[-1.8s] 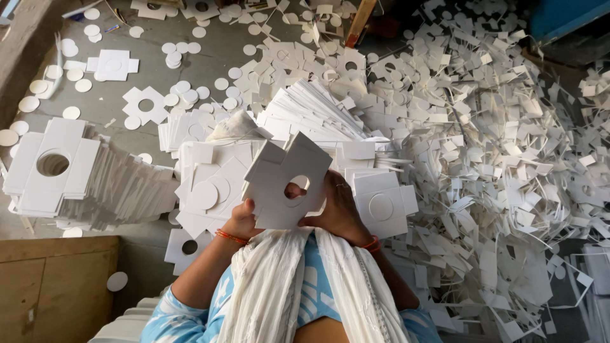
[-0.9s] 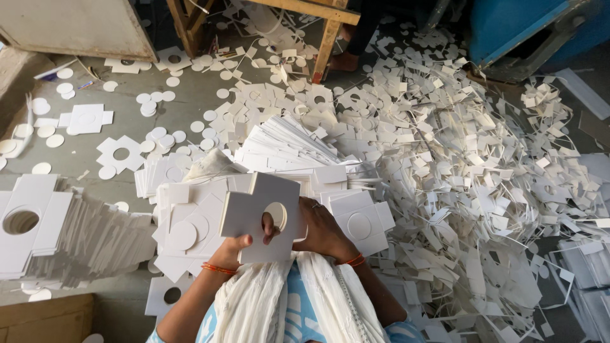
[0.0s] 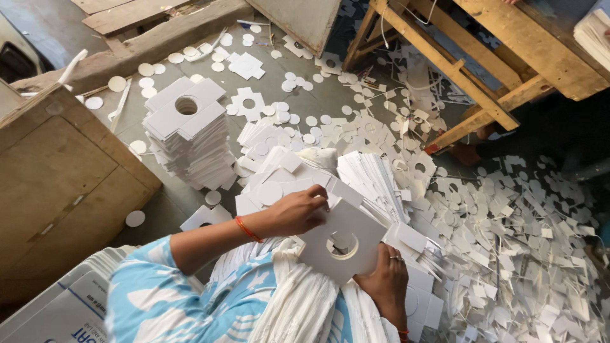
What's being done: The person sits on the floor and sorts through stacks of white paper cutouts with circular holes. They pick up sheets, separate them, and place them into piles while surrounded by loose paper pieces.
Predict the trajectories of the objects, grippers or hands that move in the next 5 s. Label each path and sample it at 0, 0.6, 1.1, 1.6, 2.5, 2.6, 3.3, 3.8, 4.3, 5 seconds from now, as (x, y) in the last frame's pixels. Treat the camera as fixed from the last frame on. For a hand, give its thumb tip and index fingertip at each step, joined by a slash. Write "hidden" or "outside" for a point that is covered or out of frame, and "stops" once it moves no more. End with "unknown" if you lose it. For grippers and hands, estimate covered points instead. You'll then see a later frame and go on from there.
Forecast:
stack of white cross-shaped cutouts with a round hole: (342, 243) (322, 231) (326, 197) (248, 145) (209, 219) (210, 222) (213, 227) hidden hidden hidden
stack of white cross-shaped cutouts with a punched circle: (416, 303) (416, 303) (416, 303) (416, 303) (416, 303) (416, 303) (416, 303) (416, 303) (382, 293) (417, 279)
left hand: (324, 225)/(332, 208) (288, 225)/(308, 191) (286, 192)/(299, 164) (235, 175)/(225, 152) (206, 236)/(187, 222) (206, 238)/(188, 223) (199, 218)/(186, 211) (220, 167)/(222, 163) (354, 270)/(355, 242) (372, 258)/(387, 246)
right hand: (350, 268)/(380, 243) (343, 262)/(361, 234) (349, 244)/(388, 218) (454, 289)/(450, 283) (462, 293)/(465, 295) (464, 293)/(466, 293) (442, 281)/(448, 278) (420, 307)/(441, 305) (400, 294)/(414, 295) (437, 306)/(453, 310)

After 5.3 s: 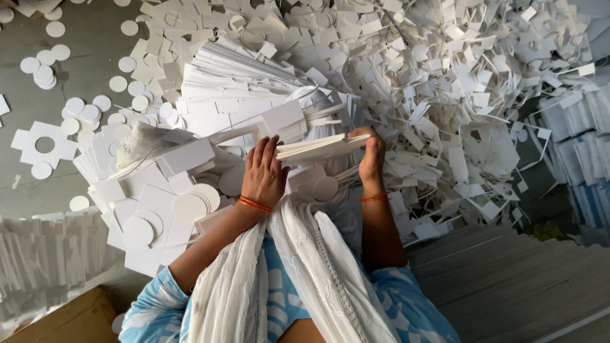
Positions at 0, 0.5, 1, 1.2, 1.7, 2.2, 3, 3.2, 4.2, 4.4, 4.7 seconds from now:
stack of white cross-shaped cutouts with a punched circle: (321, 149) (308, 157) (302, 161) (296, 178) (308, 151) (304, 152) (317, 125) (317, 141) (298, 141) (300, 149) (307, 145)
left hand: (287, 170)/(280, 148) (299, 174)/(307, 152) (286, 187)/(305, 166) (280, 202)/(292, 185) (299, 178)/(305, 160) (299, 176)/(298, 163) (299, 150)/(297, 133) (302, 164)/(304, 134) (281, 164)/(290, 141) (276, 166)/(282, 144) (281, 167)/(285, 159)
right hand: (369, 136)/(353, 135) (339, 126)/(337, 124) (338, 91)/(332, 105) (309, 107)/(310, 123) (347, 84)/(340, 97) (328, 87)/(324, 99) (337, 133)/(345, 110) (334, 147)/(341, 119) (311, 130)/(319, 121) (316, 119)/(315, 121) (319, 95)/(320, 101)

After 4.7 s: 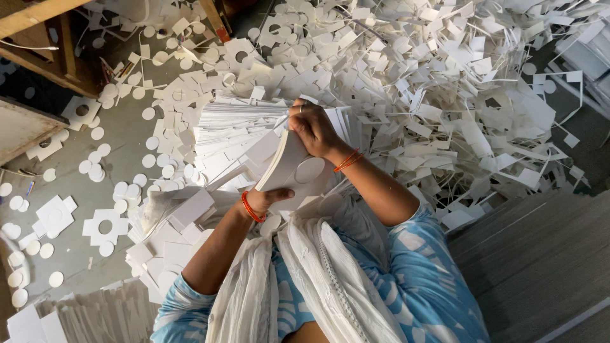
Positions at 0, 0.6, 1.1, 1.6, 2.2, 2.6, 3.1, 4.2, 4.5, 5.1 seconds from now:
stack of white cross-shaped cutouts with a punched circle: (295, 170) (289, 197) (266, 173) (274, 174) (277, 175) (271, 175) (288, 150) (300, 127) (305, 127) (291, 131)
small bunch of white paper discs: (310, 170) (297, 195) (271, 172) (279, 177) (324, 135) (441, 30) hidden hidden hidden hidden
left hand: (290, 196)/(293, 187) (280, 221)/(284, 212) (267, 199)/(267, 188) (265, 199)/(266, 189) (255, 194)/(257, 184) (264, 197)/(265, 191) (297, 188)/(271, 159) (307, 167)/(291, 138) (308, 177)/(310, 161) (282, 180)/(273, 151)
right hand: (293, 122)/(299, 126) (268, 143)/(284, 152) (277, 160)/(280, 133) (275, 186)/(282, 165) (332, 139)/(338, 122) (293, 163)/(297, 122) (297, 153)/(310, 103) (302, 116)/(313, 72) (303, 113)/(328, 59) (298, 134)/(308, 73)

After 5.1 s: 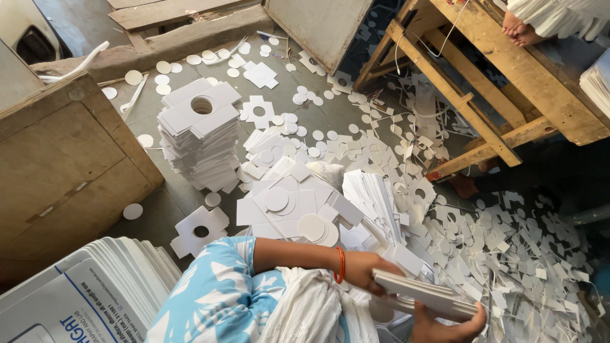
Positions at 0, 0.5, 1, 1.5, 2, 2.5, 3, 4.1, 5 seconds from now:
stack of white cross-shaped cutouts with a punched circle: (426, 295) (421, 271) (398, 236) (216, 167) (203, 234) (202, 232) (207, 234) (238, 234) (238, 234)
left hand: (383, 297)/(407, 284) (380, 261)/(387, 233) (363, 214)/(364, 208) (190, 162)/(190, 153) (192, 242)/(183, 237) (195, 241)/(186, 239) (194, 224)/(192, 223) (287, 211)/(292, 201) (307, 221)/(305, 209)
right hand: (416, 297)/(481, 302) (425, 275)/(468, 284) (397, 262)/(430, 252) (414, 304)/(442, 294) (407, 324)/(424, 310) (419, 326)/(437, 313) (389, 317)/(403, 301) (326, 248)/(330, 255) (330, 246)/(330, 245)

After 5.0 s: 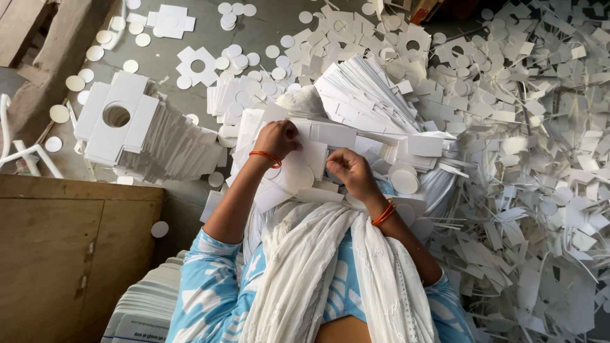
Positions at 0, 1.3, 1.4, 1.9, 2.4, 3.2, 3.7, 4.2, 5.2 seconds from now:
thick stack of white cross-shaped cutouts: (291, 164) (282, 160) (285, 165) (283, 167) (278, 167) (282, 168) (313, 154) (344, 112) (343, 100)
bundle of white paper offcut frames with tabs: (386, 139) (376, 136) (376, 136) (372, 100) (359, 124) (352, 115) (367, 118) (398, 134) (398, 134)
left hand: (299, 150)/(291, 140) (335, 148)/(331, 122) (334, 154)/(329, 122) (335, 109)/(344, 82) (286, 115)/(279, 74) (285, 100)/(276, 105) (277, 101)/(276, 86) (300, 154)/(277, 115) (299, 121)/(300, 112)
right hand: (330, 165)/(330, 162) (300, 154)/(304, 144) (298, 155)/(304, 142) (300, 176)/(308, 159) (309, 174)/(316, 159) (307, 182)/(313, 171) (345, 167)/(353, 158) (373, 138)/(371, 119) (385, 122)/(394, 103)

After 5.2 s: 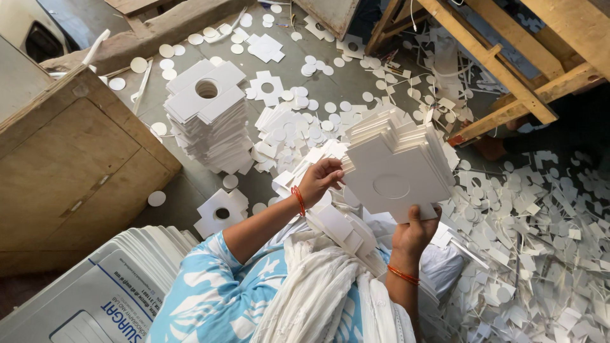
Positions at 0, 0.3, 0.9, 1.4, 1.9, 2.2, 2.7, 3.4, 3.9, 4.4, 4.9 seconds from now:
thick stack of white cross-shaped cutouts: (394, 173) (395, 177) (379, 178) (348, 189) (343, 188) (343, 185) (330, 185) (328, 193) (337, 199) (340, 199) (335, 189)
left hand: (340, 172)/(343, 166) (337, 176)/(343, 169) (327, 174)/(309, 119) (322, 188)/(319, 151) (316, 171)/(322, 163) (314, 186)/(320, 160) (303, 182)/(307, 164) (303, 189)/(307, 175) (302, 197)/(310, 169) (310, 197)/(314, 167) (303, 190)/(301, 172)
right hand: (415, 208)/(427, 197) (411, 210)/(425, 200) (404, 215)/(417, 209) (370, 207)/(393, 188) (382, 194)/(380, 185) (380, 188)/(375, 185) (357, 207)/(366, 184) (359, 207)/(367, 194) (351, 211)/(381, 186) (345, 213)/(391, 184) (374, 217)/(386, 179)

